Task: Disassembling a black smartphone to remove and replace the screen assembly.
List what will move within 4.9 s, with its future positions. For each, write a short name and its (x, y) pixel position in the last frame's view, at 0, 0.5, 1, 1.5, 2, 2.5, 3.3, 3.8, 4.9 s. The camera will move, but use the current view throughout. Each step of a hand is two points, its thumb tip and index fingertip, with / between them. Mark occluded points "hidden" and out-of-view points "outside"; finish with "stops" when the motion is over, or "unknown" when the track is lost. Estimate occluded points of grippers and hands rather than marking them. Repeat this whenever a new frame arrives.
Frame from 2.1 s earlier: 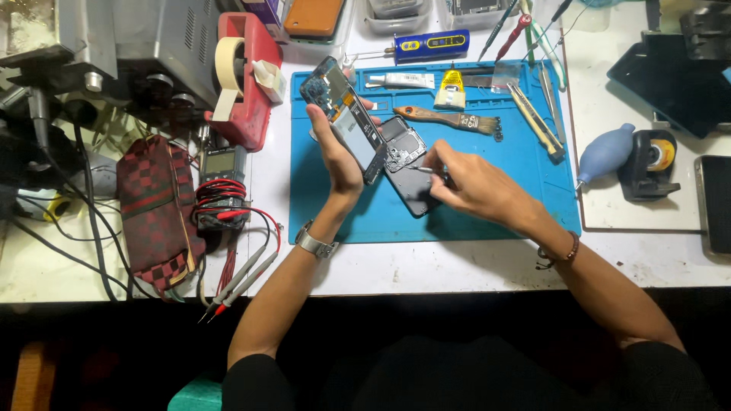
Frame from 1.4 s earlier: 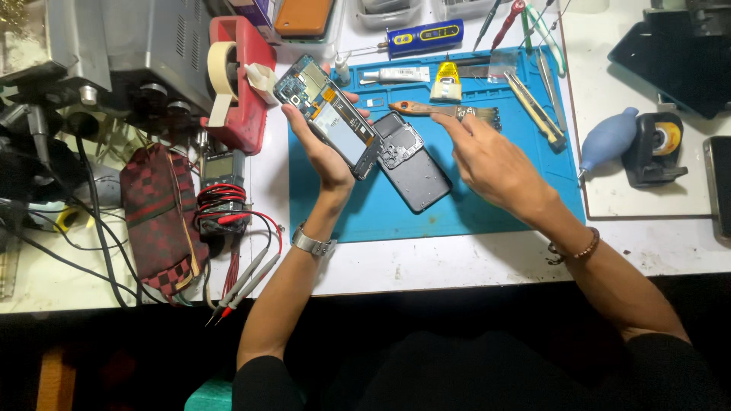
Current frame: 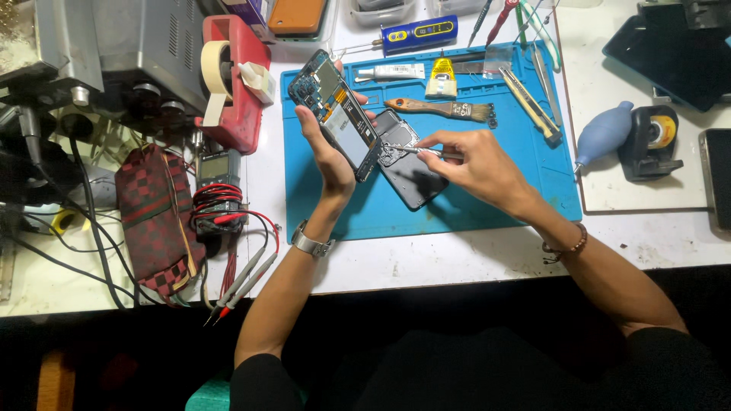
opened black smartphone body: (338, 114) (350, 119) (351, 117) (356, 121) (357, 120) (337, 116) (323, 115) (328, 116) (345, 121)
silver precision screwdriver: (425, 152) (416, 158) (421, 156) (420, 156) (416, 158) (430, 148) (436, 166) (414, 169) (407, 176)
left hand: (295, 111)/(335, 66) (306, 115)/(380, 100) (311, 114)/(383, 103) (319, 117)/(386, 106) (321, 125)/(384, 107) (301, 117)/(334, 72) (279, 114)/(320, 71) (288, 114)/(322, 69) (310, 127)/(374, 101)
right hand: (421, 157)/(416, 153) (426, 147)/(440, 181) (417, 158)/(429, 155) (424, 158)/(446, 169) (429, 151)/(439, 165) (429, 160)/(429, 148) (420, 172)/(408, 125) (409, 176)/(403, 166) (414, 171)/(438, 190)

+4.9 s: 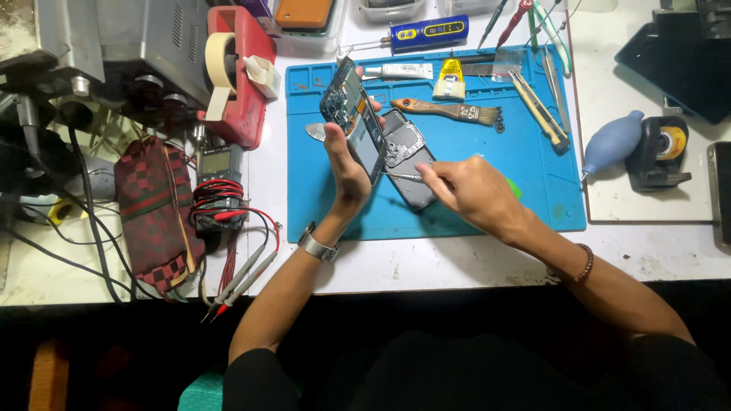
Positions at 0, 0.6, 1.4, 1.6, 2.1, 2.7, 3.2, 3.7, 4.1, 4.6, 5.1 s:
opened black smartphone body: (354, 120) (353, 122) (347, 121) (339, 120) (330, 117) (335, 117) (336, 118) (342, 117) (344, 118) (347, 118) (351, 122)
silver precision screwdriver: (413, 178) (413, 178) (420, 179) (416, 176) (431, 154) (430, 179) (413, 184) (411, 184) (407, 187) stops
left hand: (319, 126)/(384, 100) (318, 130)/(378, 103) (314, 133)/(370, 99) (300, 125)/(357, 93) (286, 117)/(328, 71) (291, 118)/(330, 71) (300, 119)/(331, 73) (308, 126)/(334, 75) (309, 132)/(348, 91) (314, 131)/(355, 90) (321, 135)/(360, 90)
right hand: (421, 173)/(444, 193) (420, 172)/(438, 185) (414, 190)/(413, 160) (417, 183)/(415, 173) (435, 172)/(438, 168) (421, 192)/(402, 149) (413, 194)/(401, 180) (409, 186)/(412, 196) (411, 194)/(423, 190) (410, 187)/(430, 198) (415, 186)/(437, 197)

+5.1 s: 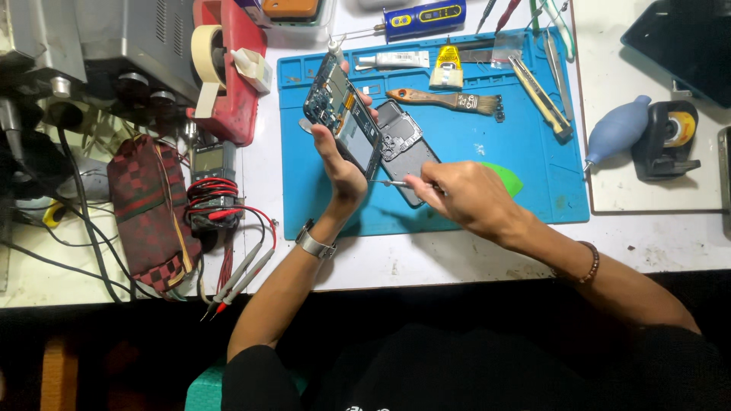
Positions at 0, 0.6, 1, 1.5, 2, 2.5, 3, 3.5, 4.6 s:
opened black smartphone body: (344, 116) (341, 117) (338, 116) (316, 111) (324, 111) (360, 121) (374, 135) (374, 139) (382, 143)
silver precision screwdriver: (404, 185) (403, 184) (404, 183) (428, 151) (429, 145) (449, 162) (447, 174) (436, 190) (471, 160)
small black speaker cover: hidden hidden hidden hidden hidden (375, 172) (377, 163) (372, 164) (445, 163)
left hand: (312, 131)/(352, 83) (301, 128)/(367, 91) (304, 132)/(330, 70) (268, 111)/(311, 63) (277, 113)/(321, 62) (313, 87)/(382, 68) (350, 85)/(382, 91) (355, 86)/(383, 97) (381, 92)/(402, 121)
right hand: (413, 180)/(436, 191) (407, 186)/(416, 179) (416, 183)/(423, 180) (419, 166)/(422, 148) (427, 154)/(438, 152) (412, 160)/(406, 156) (414, 161)/(403, 161) (416, 171)/(407, 173) (453, 132)/(445, 127)

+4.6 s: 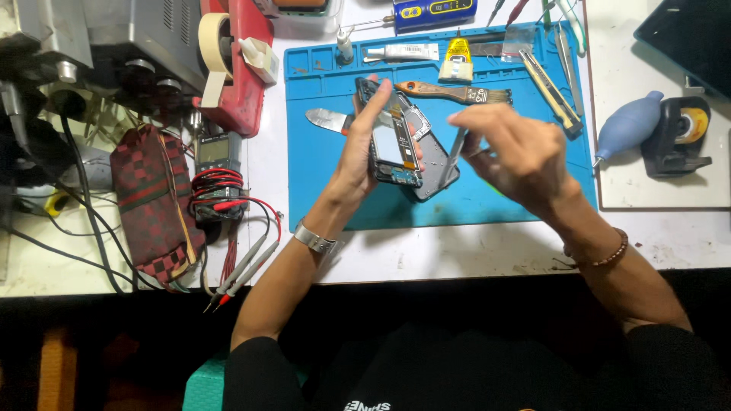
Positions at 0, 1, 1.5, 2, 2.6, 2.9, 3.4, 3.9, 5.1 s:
opened black smartphone body: (389, 135) (374, 113) (371, 115) (373, 117) (374, 117) (372, 118) (377, 121) (381, 121) (454, 146)
silver precision screwdriver: (480, 154) (445, 169) (432, 183) (433, 183) (435, 183) (425, 189) (420, 194) (430, 191) (526, 177)
small black speaker cover: (453, 156) (473, 124) stops
left hand: (391, 83)/(411, 113) (334, 78)/(409, 101) (333, 85)/(404, 104) (334, 90)/(407, 103) (334, 89)/(409, 102) (332, 91)/(406, 103) (332, 90)/(407, 105) (342, 91)/(412, 107) (468, 191)/(494, 143)
right hand: (462, 125)/(455, 120) (421, 161)/(414, 148) (412, 167)/(403, 158) (416, 169)/(404, 164) (417, 167)/(405, 161) (413, 170)/(399, 162) (413, 173)/(400, 163) (418, 174)/(406, 165) (458, 144)/(470, 153)

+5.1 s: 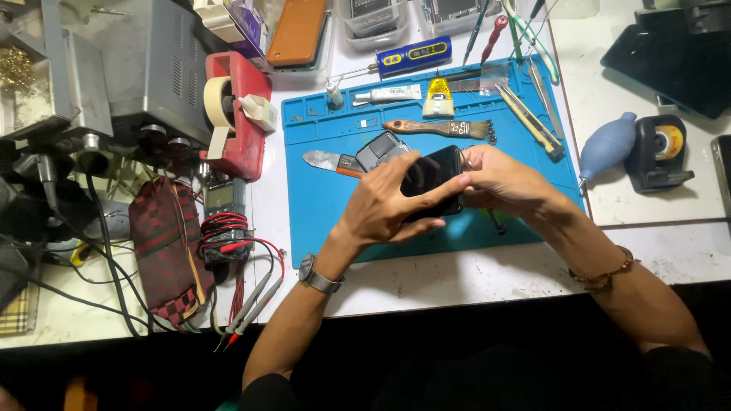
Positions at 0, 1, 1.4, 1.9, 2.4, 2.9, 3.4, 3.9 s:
opened black smartphone body: (433, 183) (380, 155) (377, 144) (358, 137) (278, 126) (272, 130) (267, 134) (305, 129)
phone screen panel: (433, 183) (375, 155) (377, 145) (359, 138) (281, 128) (274, 132) (270, 135) (305, 130)
silver precision screwdriver: (491, 212) (496, 176) (472, 144) (467, 155) (484, 180) stops
metal pry blade with orange handle: (336, 163) (336, 163) (336, 163) (336, 163) (336, 163) (330, 172) (323, 149) (376, 67)
left hand: (448, 225)/(466, 180) (393, 174)/(367, 111) (409, 152)/(357, 118) (389, 139)/(364, 120) (315, 108)/(269, 110) (309, 111)/(250, 121) (304, 111)/(240, 119) (339, 115)/(301, 101)
right hand: (439, 180)/(452, 186) (454, 158)/(449, 142) (479, 147)/(463, 121) (454, 155)/(452, 129) (369, 175)/(370, 160) (333, 175)/(338, 143) (318, 137)/(329, 133) (386, 58)/(393, 43)

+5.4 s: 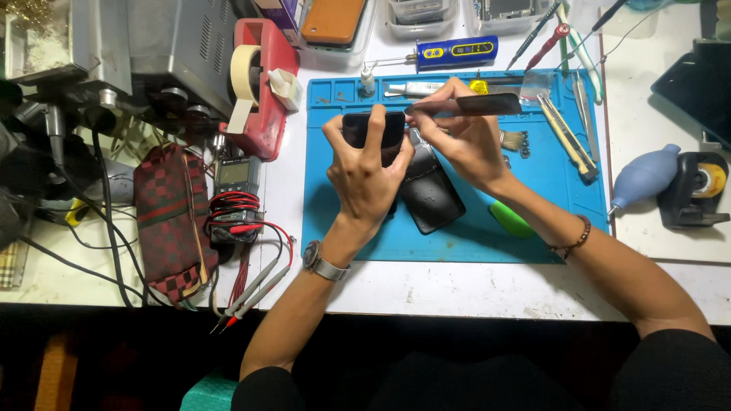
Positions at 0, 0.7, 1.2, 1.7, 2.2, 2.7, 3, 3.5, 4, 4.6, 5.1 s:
opened black smartphone body: (375, 134) (376, 137) (375, 139) (376, 141) (377, 144) (375, 163) (372, 185) (373, 193) (364, 206) (390, 242) (402, 208)
phone screen panel: (375, 135) (376, 139) (375, 140) (376, 142) (377, 146) (375, 165) (372, 191) (374, 221) (360, 237) (377, 270) (360, 242)
metal pry blade with orange handle: (466, 106) (455, 129) (451, 136) (438, 161) (458, 115) (443, 98) (424, 144) (443, 221) (479, 190) (476, 180) (476, 180)
left hand: (404, 133)/(380, 105) (405, 134)/(381, 108) (406, 134)/(382, 110) (413, 136)/(380, 115) (409, 141)/(382, 117) (406, 158)/(383, 134) (405, 188)/(375, 168) (381, 223)/(365, 212) (394, 224)/(350, 232) (401, 272)/(379, 269) (398, 250)/(355, 212)
right hand: (412, 114)/(421, 108) (413, 121)/(420, 115) (411, 120)/(416, 120) (407, 129)/(413, 125) (411, 125)/(410, 121) (409, 136)/(399, 138) (397, 181)/(389, 158) (402, 213)/(408, 212) (490, 217)/(484, 180) (409, 239)/(347, 200) (407, 243)/(373, 190)

